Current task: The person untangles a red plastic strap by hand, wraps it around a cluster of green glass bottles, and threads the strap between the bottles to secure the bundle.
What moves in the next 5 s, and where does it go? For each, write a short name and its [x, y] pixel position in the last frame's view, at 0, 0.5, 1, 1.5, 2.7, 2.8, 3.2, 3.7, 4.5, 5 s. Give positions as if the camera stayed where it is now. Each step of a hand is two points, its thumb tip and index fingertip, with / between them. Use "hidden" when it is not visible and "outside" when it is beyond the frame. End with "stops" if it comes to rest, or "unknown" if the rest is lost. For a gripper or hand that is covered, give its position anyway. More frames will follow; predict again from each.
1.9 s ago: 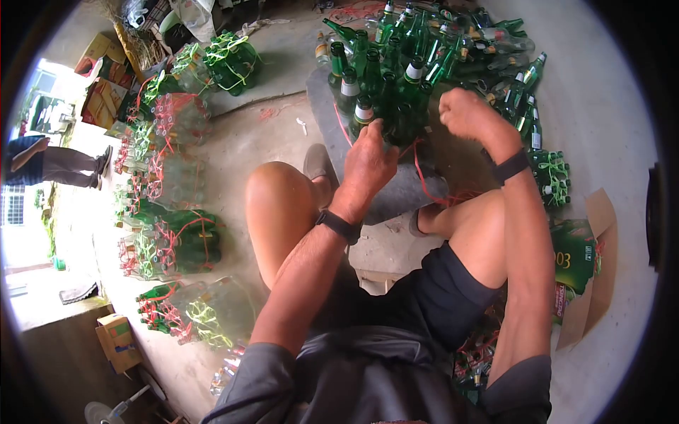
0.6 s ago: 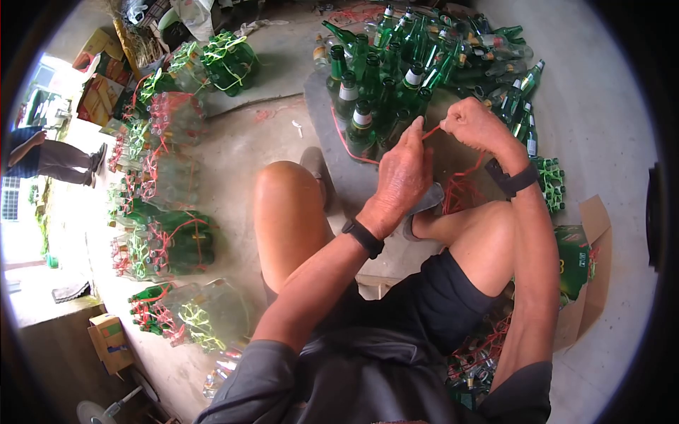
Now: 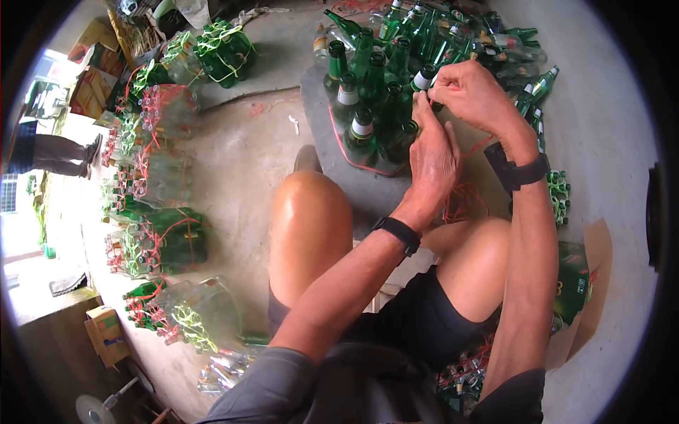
red plastic strap: [430, 100] [433, 96] [445, 98] [452, 116] [424, 123] [422, 124] [460, 145] [475, 143] [469, 141] [464, 118]
left hand: [448, 127]/[417, 94] [440, 115]/[428, 97] [440, 116]/[428, 98] [441, 117]/[430, 99] [445, 169]/[453, 124] [443, 166]/[455, 123] [446, 163]/[454, 143] [444, 144]/[446, 151] [432, 146]/[441, 148] [414, 148]/[429, 145]
right hand: [438, 91]/[451, 94] [440, 83]/[448, 91] [454, 88]/[461, 97] [458, 112]/[468, 119] [460, 142]/[458, 141] [462, 146]/[460, 145] [469, 151]/[478, 154] [545, 165]/[552, 173] [595, 149]/[599, 162] [570, 125]/[572, 138]

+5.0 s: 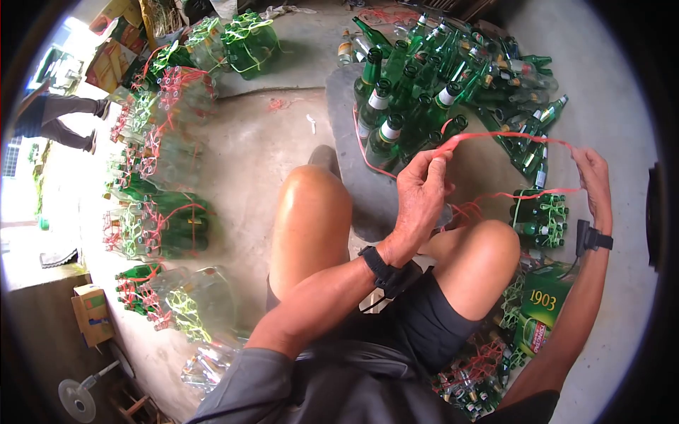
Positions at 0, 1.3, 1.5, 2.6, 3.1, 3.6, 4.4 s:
red plastic strap: [483, 135] [369, 112] [374, 115] [419, 148] [421, 147] [420, 147] [406, 136]
left hand: [440, 155]/[452, 154] [391, 135]/[413, 146] [392, 135]/[412, 146] [434, 161]/[421, 139] [432, 160]/[422, 138] [428, 164]/[419, 137] [398, 153]/[395, 127]
right hand: [574, 150]/[576, 162] [407, 38]/[415, 43] [418, 46]/[427, 52] [455, 93]/[449, 94] [451, 111]/[458, 102] [449, 110]/[451, 104] [448, 115]/[454, 121]

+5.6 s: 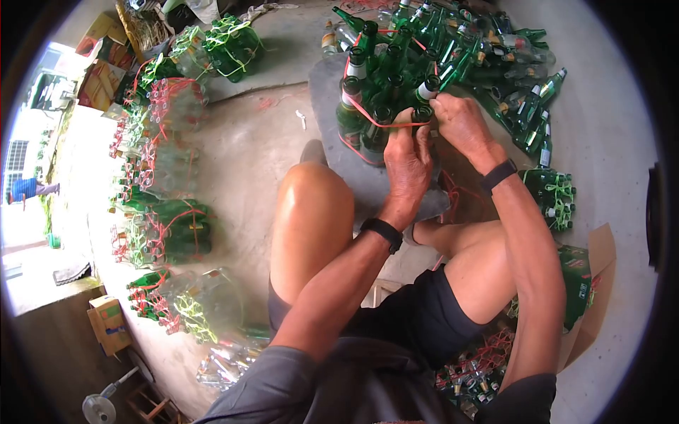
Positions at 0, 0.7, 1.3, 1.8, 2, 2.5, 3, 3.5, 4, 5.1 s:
left hand: [422, 124]/[415, 109] [420, 126]/[412, 109] [420, 128]/[411, 107] [425, 134]/[417, 114] [422, 138]/[416, 123] [424, 130]/[412, 116] [425, 130]/[412, 110] [424, 128]/[415, 111] [421, 132]/[408, 111] [418, 135]/[424, 142]
right hand: [435, 101]/[440, 108] [449, 126]/[450, 123] [434, 139]/[439, 139] [426, 146]/[424, 143] [415, 129]/[414, 125] [413, 103]/[421, 101] [417, 97]/[434, 95] [441, 104]/[444, 100] [442, 125]/[448, 125] [427, 202]/[432, 196]

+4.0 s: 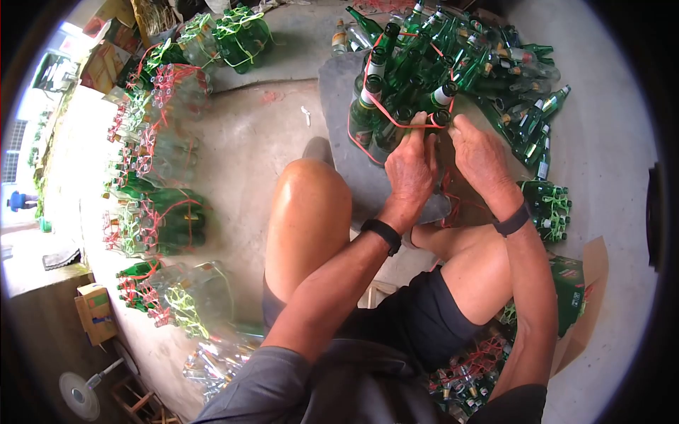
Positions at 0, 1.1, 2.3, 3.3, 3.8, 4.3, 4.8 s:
red plastic strap: [412, 126] [410, 126] [410, 127] [382, 119] [386, 121] [387, 120] [409, 123]
left hand: [433, 135]/[422, 114] [429, 138]/[434, 146] [419, 132]/[416, 141] [408, 128]/[404, 139] [407, 131]/[405, 140] [403, 130]/[403, 140] [409, 127]/[419, 142]
right hand: [455, 131]/[460, 131] [436, 203]/[440, 198] [449, 105]/[432, 103] [415, 129]/[409, 122] [412, 135]/[409, 122] [415, 121]/[409, 106] [420, 93]/[419, 88]

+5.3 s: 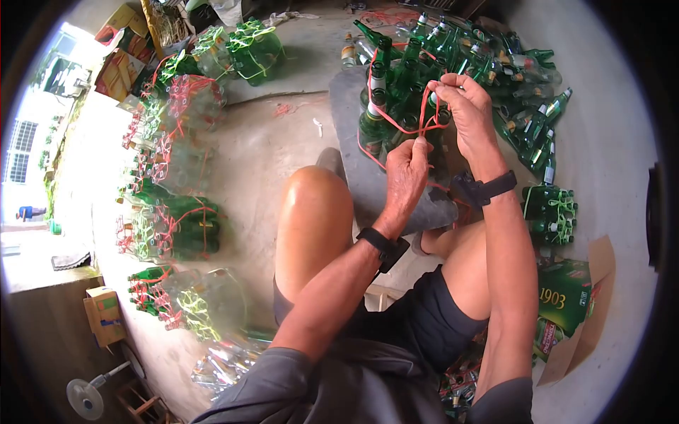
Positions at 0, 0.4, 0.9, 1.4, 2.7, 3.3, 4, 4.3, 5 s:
left hand: [419, 136]/[430, 151] [424, 137]/[432, 151] [424, 138]/[433, 152] [427, 139]/[437, 152] [412, 143]/[420, 150] [410, 142]/[418, 146] [408, 145]/[410, 152] [408, 149]/[409, 152] [405, 119]/[403, 124]
right hand: [437, 86]/[439, 80] [443, 91]/[438, 74] [435, 87]/[418, 72] [422, 91]/[408, 77] [418, 101]/[406, 84] [428, 120]/[409, 81] [422, 126]/[407, 86] [422, 118]/[405, 83] [425, 121]/[405, 85]

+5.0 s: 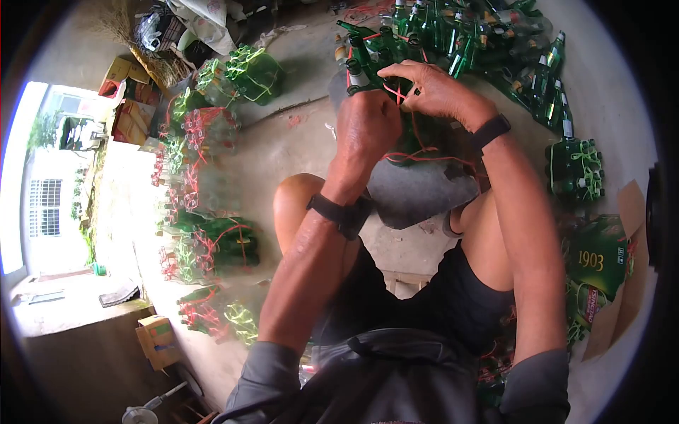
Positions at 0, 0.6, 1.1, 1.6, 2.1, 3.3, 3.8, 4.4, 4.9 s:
red plastic strap: [401, 101] [397, 102] [397, 103] [393, 109] [393, 110] [383, 111] [385, 110] [387, 106] [392, 101]
left hand: [386, 104]/[386, 109] [371, 91]/[372, 90] [372, 104]/[371, 104] [370, 111]/[372, 108] [373, 115]/[374, 115] [374, 108]/[374, 122] [373, 108]/[374, 125] [373, 108]/[376, 120] [382, 107]/[385, 113]
right hand: [410, 101]/[381, 72] [408, 99]/[379, 72] [407, 104]/[380, 72] [407, 102]/[379, 71] [406, 104]/[378, 74] [390, 100]/[373, 111] [393, 102]/[379, 111] [395, 96]/[385, 95] [409, 81]/[417, 74]

